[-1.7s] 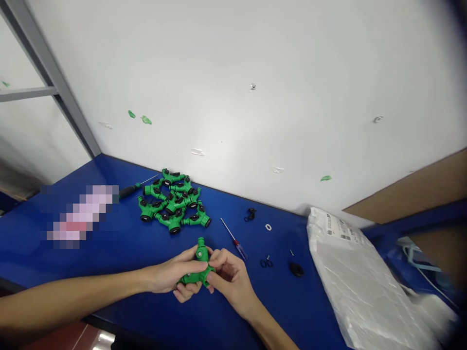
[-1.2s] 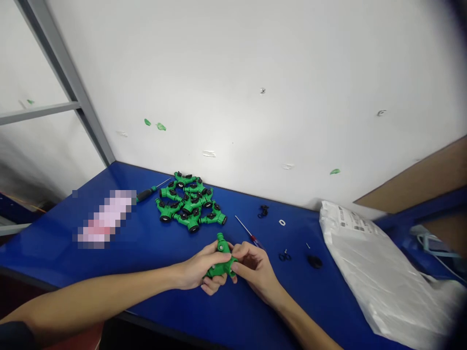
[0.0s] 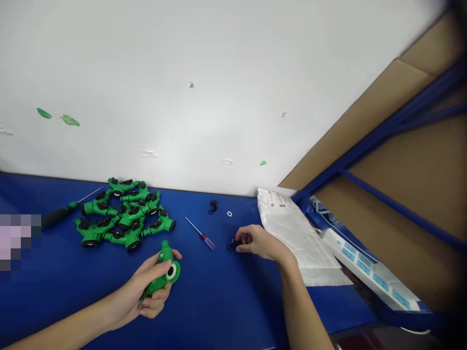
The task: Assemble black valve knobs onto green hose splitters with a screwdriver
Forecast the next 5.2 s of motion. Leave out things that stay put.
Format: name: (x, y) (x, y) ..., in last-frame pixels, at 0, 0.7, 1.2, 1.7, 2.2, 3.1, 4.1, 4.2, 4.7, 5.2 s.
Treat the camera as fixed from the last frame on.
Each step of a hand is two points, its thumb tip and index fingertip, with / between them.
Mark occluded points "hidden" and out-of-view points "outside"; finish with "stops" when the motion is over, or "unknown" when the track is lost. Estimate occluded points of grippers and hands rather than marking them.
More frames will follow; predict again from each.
green Y-shaped hose splitter: (163, 271) (170, 277) (176, 288) (160, 281) (160, 281) (168, 278) (167, 272) (165, 276) (161, 284) (160, 286)
small black rubber O-ring: (235, 245) (216, 236) (192, 251) hidden hidden (188, 252) (190, 248) (189, 251) (186, 261) (182, 263)
left hand: (173, 255)/(180, 256) (173, 256)/(183, 265) (181, 276)/(179, 273) (116, 269)/(122, 257) (39, 273)/(29, 257) (173, 291)/(180, 256) (163, 268)/(178, 250) (164, 278)/(178, 257) (168, 298)/(176, 269) (167, 296)/(181, 259)
right hand: (238, 248)/(237, 245) (218, 235)/(219, 237) (193, 255)/(189, 253) (188, 257)/(182, 256) (187, 256)/(182, 254) (189, 253)/(189, 253) (192, 251)/(192, 249) (191, 252)/(191, 251) (187, 262)/(188, 261) (185, 277)/(184, 262)

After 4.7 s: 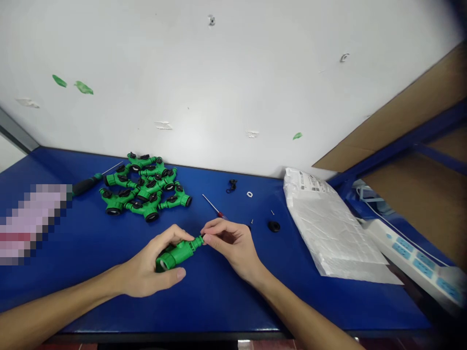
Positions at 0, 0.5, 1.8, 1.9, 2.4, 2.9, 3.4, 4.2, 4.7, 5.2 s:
green Y-shaped hose splitter: (178, 255) (177, 257) (177, 266) (177, 265) (178, 253) (186, 259) (187, 234) (187, 244) (191, 254) (191, 267)
small black rubber O-ring: (203, 236) (199, 238) (197, 244) (197, 243) (196, 236) hidden hidden hidden hidden hidden
small black rubber O-ring: (229, 191) (229, 191) (229, 191) (229, 191) (229, 191) (229, 191) (229, 191) (204, 213) (198, 231) (197, 241)
left hand: (185, 269)/(192, 243) (184, 267)/(197, 234) (184, 283)/(192, 245) (187, 282)/(192, 244) (186, 270)/(193, 239) (191, 276)/(195, 233) (189, 237)/(190, 231) (192, 251)/(198, 240) (193, 258)/(202, 247) (193, 270)/(200, 240)
right hand: (204, 238)/(205, 237) (201, 251)/(201, 238) (200, 252)/(200, 254) (198, 252)/(199, 252) (195, 251)/(195, 253) (202, 240)/(198, 234) (217, 223)/(213, 218) (206, 213)/(202, 213) (197, 239)/(191, 233) (194, 253)/(199, 244)

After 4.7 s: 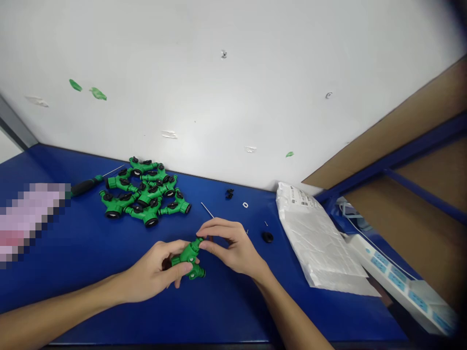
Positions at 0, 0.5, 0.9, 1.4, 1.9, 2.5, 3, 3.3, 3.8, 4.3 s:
green Y-shaped hose splitter: (190, 262) (191, 274) (190, 281) (189, 280) (191, 284) (193, 286) (189, 294) (189, 287) (189, 290) (190, 276)
small black rubber O-ring: (199, 238) (199, 248) (200, 256) (195, 256) (198, 256) (199, 259) (199, 265) (196, 255) (196, 257) (194, 243)
left hand: (193, 264)/(201, 254) (192, 277)/(200, 247) (190, 285)/(197, 256) (188, 284)/(193, 260) (187, 289)/(197, 250) (188, 292)/(194, 265) (194, 305)/(199, 271) (192, 291)/(194, 260) (191, 293)/(195, 259) (190, 278)/(187, 249)
right hand: (199, 246)/(193, 239) (196, 259)/(200, 251) (195, 263)/(204, 263) (193, 262)/(199, 266) (198, 260)/(195, 261) (196, 270)/(196, 259) (193, 281)/(205, 272) (192, 262)/(202, 263) (196, 260)/(204, 263) (192, 250)/(198, 255)

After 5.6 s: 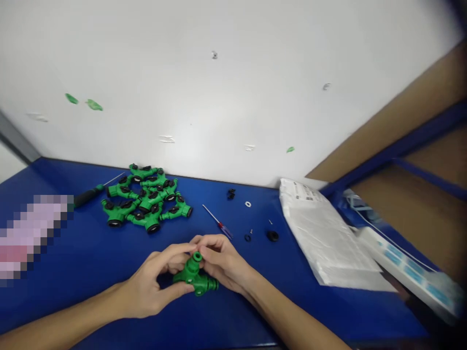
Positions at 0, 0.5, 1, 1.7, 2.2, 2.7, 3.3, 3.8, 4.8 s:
green Y-shaped hose splitter: (194, 277) (196, 279) (195, 273) (190, 253) (190, 255) (184, 246) (187, 248) (187, 253) (189, 248)
black valve knob: (231, 196) (231, 196) (231, 196) (238, 198) (282, 192) (212, 236) (200, 241) (202, 240) (205, 242)
left hand: (191, 285)/(201, 248) (189, 289)/(198, 259) (189, 278)/(196, 250) (190, 247)/(190, 225) (191, 248)/(188, 228) (189, 249)/(176, 241) (186, 256)/(193, 226) (189, 260)/(183, 219) (191, 248)/(196, 235)
right hand: (202, 249)/(198, 257) (199, 255)/(198, 259) (202, 243)/(199, 254) (239, 201)/(236, 198) (279, 195)/(280, 188) (213, 241)/(211, 226) (199, 248)/(196, 235) (198, 247)/(196, 239) (202, 241)/(203, 240)

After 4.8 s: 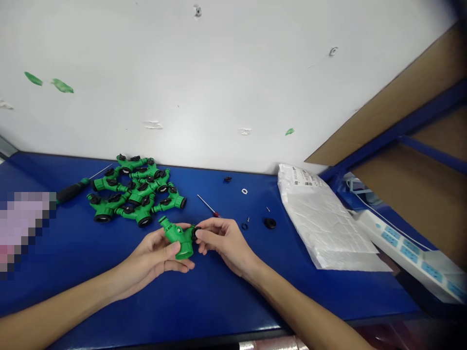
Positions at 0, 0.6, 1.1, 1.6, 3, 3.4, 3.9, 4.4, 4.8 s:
green Y-shaped hose splitter: (180, 240) (175, 238) (162, 241) (165, 239) (173, 251) (169, 253) (168, 265) (170, 263) (168, 255)
black valve knob: (196, 233) (208, 230) (204, 228) stops
black threaded adapter ring: (270, 223) (270, 223) (270, 222) (235, 217) (185, 249) (191, 254) (186, 263) (190, 257) (187, 247)
left hand: (182, 240)/(189, 226) (178, 239)/(183, 227) (169, 223)/(183, 228) (169, 227)/(185, 231) (185, 241)/(184, 269) (187, 267)/(184, 261) (180, 262)/(183, 271) (184, 264)/(185, 263) (183, 250)/(182, 263)
right hand: (193, 233)/(195, 231) (203, 234)/(199, 227) (258, 217)/(258, 210) (233, 222)/(230, 212) (204, 256)/(183, 249) (196, 266)/(186, 240) (193, 276)/(181, 254) (188, 270)/(188, 252) (190, 250)/(187, 243)

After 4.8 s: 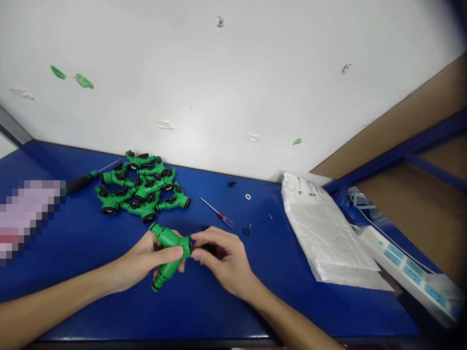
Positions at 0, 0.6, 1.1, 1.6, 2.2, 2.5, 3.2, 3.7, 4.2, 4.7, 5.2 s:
green Y-shaped hose splitter: (171, 252) (172, 254) (172, 256) (170, 259) (173, 257) (175, 261) (171, 255) (171, 256) (174, 269) (171, 270) (171, 240)
black threaded adapter ring: (193, 245) (200, 245) (194, 251) (191, 254) (194, 252) (195, 256) (193, 251) (194, 251) (193, 269) (195, 267) (187, 229)
left hand: (187, 248)/(184, 262) (188, 250)/(183, 266) (188, 248)/(183, 263) (184, 250)/(183, 258) (188, 255)/(185, 259) (189, 260)/(186, 263) (188, 254)/(184, 261) (188, 256)/(184, 263) (186, 266)/(184, 269) (187, 277)/(185, 279) (180, 230)/(182, 229)
right hand: (194, 249)/(191, 242) (195, 255)/(196, 233) (193, 263)/(191, 233) (194, 267)/(188, 252) (193, 272)/(193, 226) (194, 254)/(184, 239) (190, 265)/(189, 243) (191, 261)/(190, 245) (188, 292)/(195, 266) (188, 277)/(196, 278) (205, 235)/(202, 224)

